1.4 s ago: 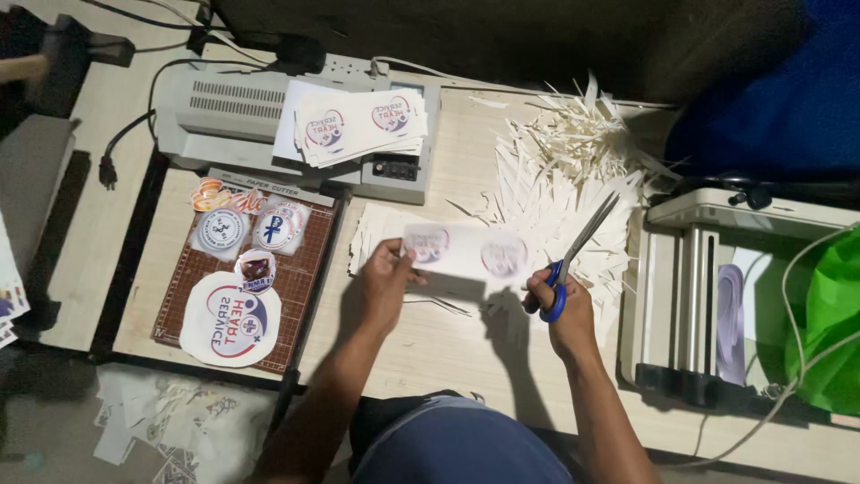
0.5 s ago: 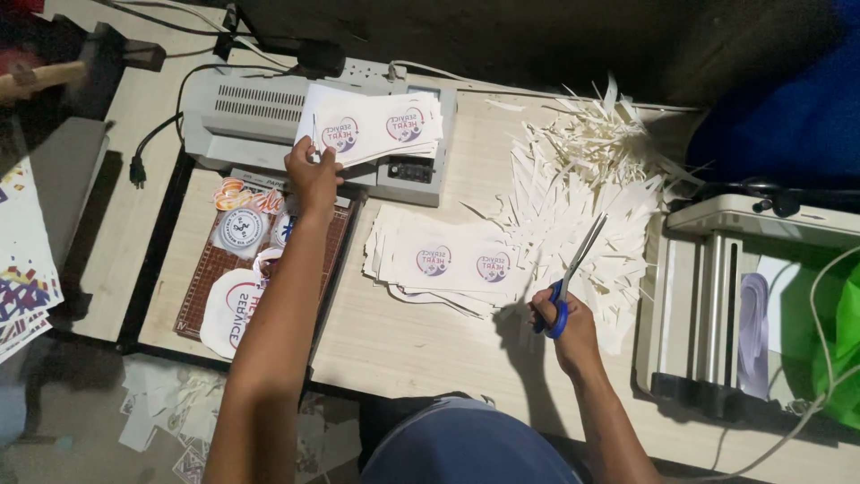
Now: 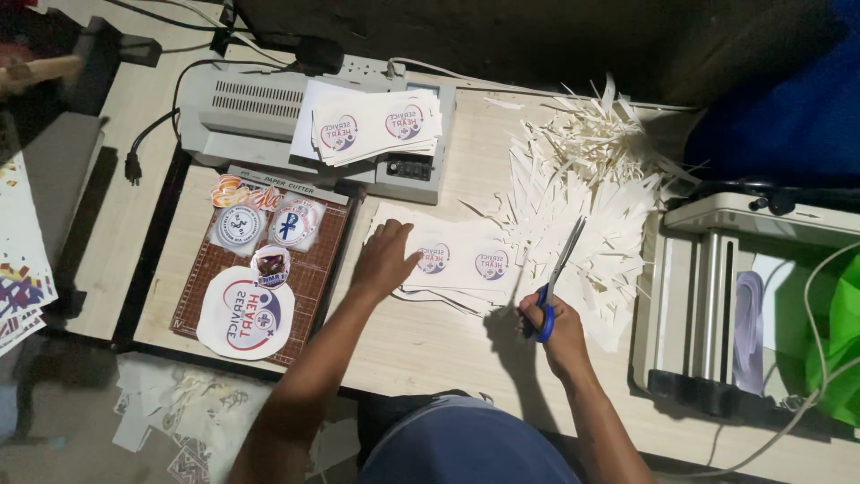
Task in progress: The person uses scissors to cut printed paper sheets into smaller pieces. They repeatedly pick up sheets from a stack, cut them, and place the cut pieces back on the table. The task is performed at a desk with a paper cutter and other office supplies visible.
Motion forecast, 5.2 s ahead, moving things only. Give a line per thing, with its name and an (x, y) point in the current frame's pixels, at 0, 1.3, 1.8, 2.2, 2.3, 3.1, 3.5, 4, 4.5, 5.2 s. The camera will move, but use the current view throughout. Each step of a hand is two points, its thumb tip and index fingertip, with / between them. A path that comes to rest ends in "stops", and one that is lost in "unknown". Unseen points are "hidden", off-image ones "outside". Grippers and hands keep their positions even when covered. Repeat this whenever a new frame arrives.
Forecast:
blue-handled scissors: (552, 285) (557, 285) (582, 274) (542, 273) (535, 277) (497, 310) (504, 309) (535, 298) (585, 280) (514, 310)
white sheet with two heart logos: (457, 261) (461, 262) (484, 269) (441, 271) (431, 268) (418, 242) (422, 239) (464, 251) (501, 242) (475, 175)
left hand: (421, 255)/(410, 227) (424, 249)/(423, 243) (416, 245)/(425, 233) (497, 296)/(490, 279) (490, 286)/(484, 271) (483, 250)/(482, 237) (492, 249)/(492, 237) (524, 275)/(520, 270) (505, 306)/(514, 280) (478, 242)/(471, 227)
right hand: (525, 303)/(522, 306) (529, 301)/(526, 304) (544, 291)/(554, 301) (507, 295)/(515, 296) (503, 300)/(509, 296) (476, 337)/(477, 339) (477, 332)/(485, 339) (505, 317)/(511, 331) (545, 302)/(544, 301) (487, 338)/(491, 329)

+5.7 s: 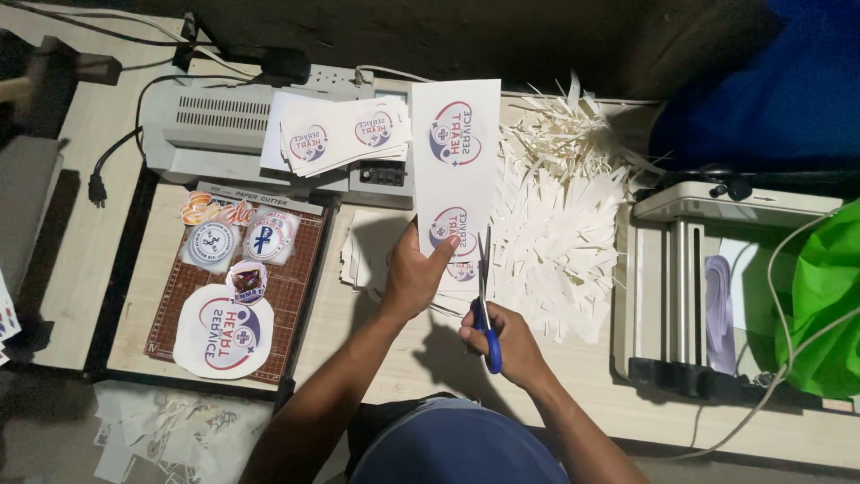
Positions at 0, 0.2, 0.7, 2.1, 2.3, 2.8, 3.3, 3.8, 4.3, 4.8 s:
blue-handled scissors: (485, 302) (485, 301) (489, 296) (514, 276) (513, 275) (535, 270) (540, 262) (603, 246) (538, 268) (483, 313)
white sheet with two heart logos: (453, 171) (455, 171) (459, 175) (486, 220) (485, 220) (503, 244) (505, 251) (498, 267) (442, 264) (408, 241)
left hand: (457, 238)/(448, 220) (459, 237)/(449, 218) (461, 243)/(455, 228) (480, 282)/(477, 259) (480, 284)/(477, 261) (490, 304)/(486, 286) (488, 308)/(486, 289) (450, 294)/(450, 264) (477, 293)/(474, 269) (463, 251)/(462, 238)
right hand: (462, 331)/(467, 331) (464, 328)/(467, 333) (463, 322)/(471, 328) (485, 294)/(482, 298) (481, 293)/(484, 305) (503, 282)/(497, 274) (509, 279)/(505, 284) (558, 264)/(564, 266) (498, 284)/(499, 288) (459, 343)/(464, 337)

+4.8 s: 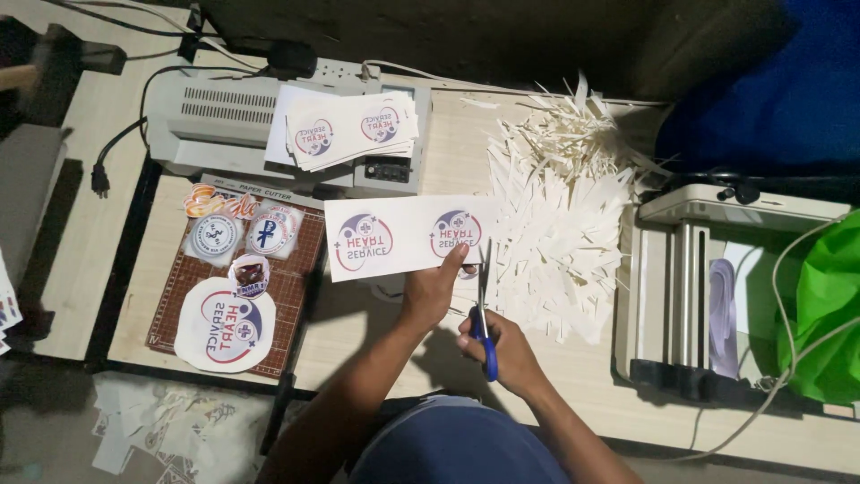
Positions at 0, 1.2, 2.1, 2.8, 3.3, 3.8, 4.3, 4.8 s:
blue-handled scissors: (482, 309) (502, 285) (545, 266) (481, 307) (483, 301) (495, 288) (498, 284) (513, 276)
white sheet with two heart logos: (408, 237) (431, 253) (486, 229) (447, 190) (448, 191) (471, 209) (473, 208) (488, 226)
left hand: (463, 247)/(463, 234) (483, 267)/(481, 258) (481, 285)/(484, 270) (455, 241)/(451, 223) (457, 243)/(453, 223) (468, 259)/(468, 237) (472, 263)/(469, 238) (479, 280)/(479, 254)
right hand: (458, 339)/(464, 334) (477, 310)/(479, 317) (507, 288)/(515, 293) (457, 338)/(462, 332) (460, 324)/(467, 335) (470, 313)/(473, 319) (470, 308)/(478, 319) (485, 292)/(481, 296)

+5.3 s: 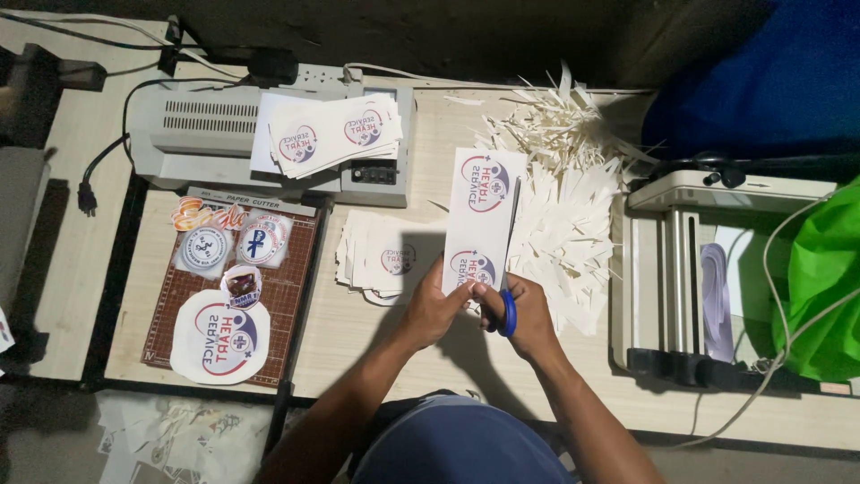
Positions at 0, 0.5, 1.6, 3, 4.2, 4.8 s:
blue-handled scissors: (507, 270) (516, 265) (603, 233) (537, 261) (531, 272) (566, 258)
white sheet with two heart logos: (480, 225) (488, 236) (497, 271) (322, 122) (330, 134) (330, 134)
white sheet with two heart logos: (418, 259) (418, 259) (418, 259) (418, 259) (435, 257) (468, 272)
left hand: (474, 281)/(472, 260) (475, 291)/(473, 259) (452, 292)/(450, 262) (279, 146)/(258, 138) (413, 246)/(414, 238) (375, 228)/(384, 213)
right hand: (476, 284)/(477, 296) (488, 280)/(482, 277) (557, 255)/(562, 248) (511, 279)/(509, 283) (505, 294)/(504, 297) (529, 276)/(535, 275)

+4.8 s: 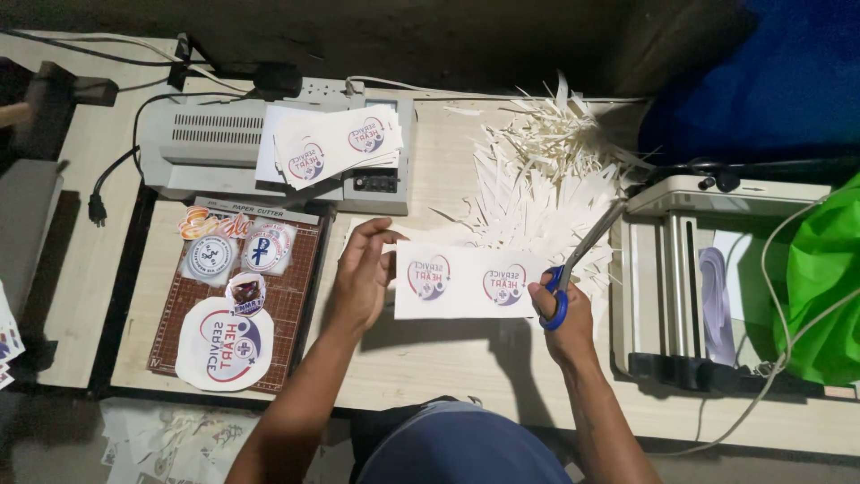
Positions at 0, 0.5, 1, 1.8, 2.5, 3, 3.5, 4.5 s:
blue-handled scissors: (568, 269) (522, 269) (474, 314) (485, 294) (489, 260) (550, 204) (568, 218) (474, 279)
white sheet with two heart logos: (470, 282) (421, 270) (391, 250) (403, 238) (421, 216) (483, 272) (476, 242) (405, 215)
left hand: (380, 239)/(388, 225) (473, 290)/(465, 268) (450, 252)/(444, 237) (460, 243)/(458, 231) (469, 232)/(468, 226) (469, 321)/(475, 311) (435, 243)/(442, 240) (453, 223)/(448, 211)
right hand: (532, 287)/(538, 286) (491, 290)/(498, 292) (449, 345)/(457, 338) (461, 320)/(471, 329) (470, 278)/(478, 291) (517, 228)/(518, 216) (535, 243)/(544, 245) (455, 309)/(458, 307)

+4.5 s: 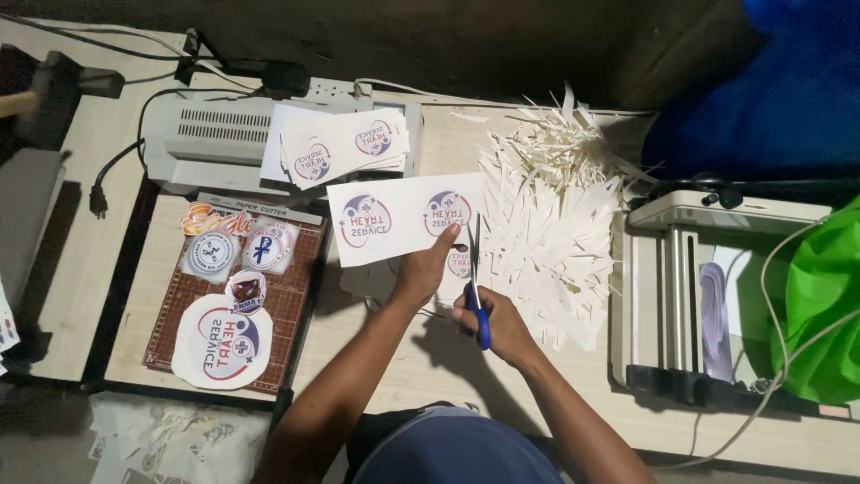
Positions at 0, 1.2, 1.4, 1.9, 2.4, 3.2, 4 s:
blue-handled scissors: (474, 284) (499, 272) (516, 268) (538, 254) (491, 292) (482, 285) (493, 274)
white sheet with two heart logos: (407, 218) (436, 234) (432, 234) (492, 218) (449, 170) (453, 176) (467, 202)
left hand: (455, 227)/(451, 215) (480, 254)/(477, 245) (477, 256)/(476, 246) (484, 276)/(483, 259) (451, 231)/(445, 219) (459, 231)/(454, 220) (468, 253)/(461, 239)
right hand: (454, 313)/(457, 311) (472, 291)/(479, 302) (491, 284)/(493, 293) (503, 273)/(513, 279) (469, 318)/(470, 311) (460, 308)/(468, 318) (471, 299)/(472, 305)

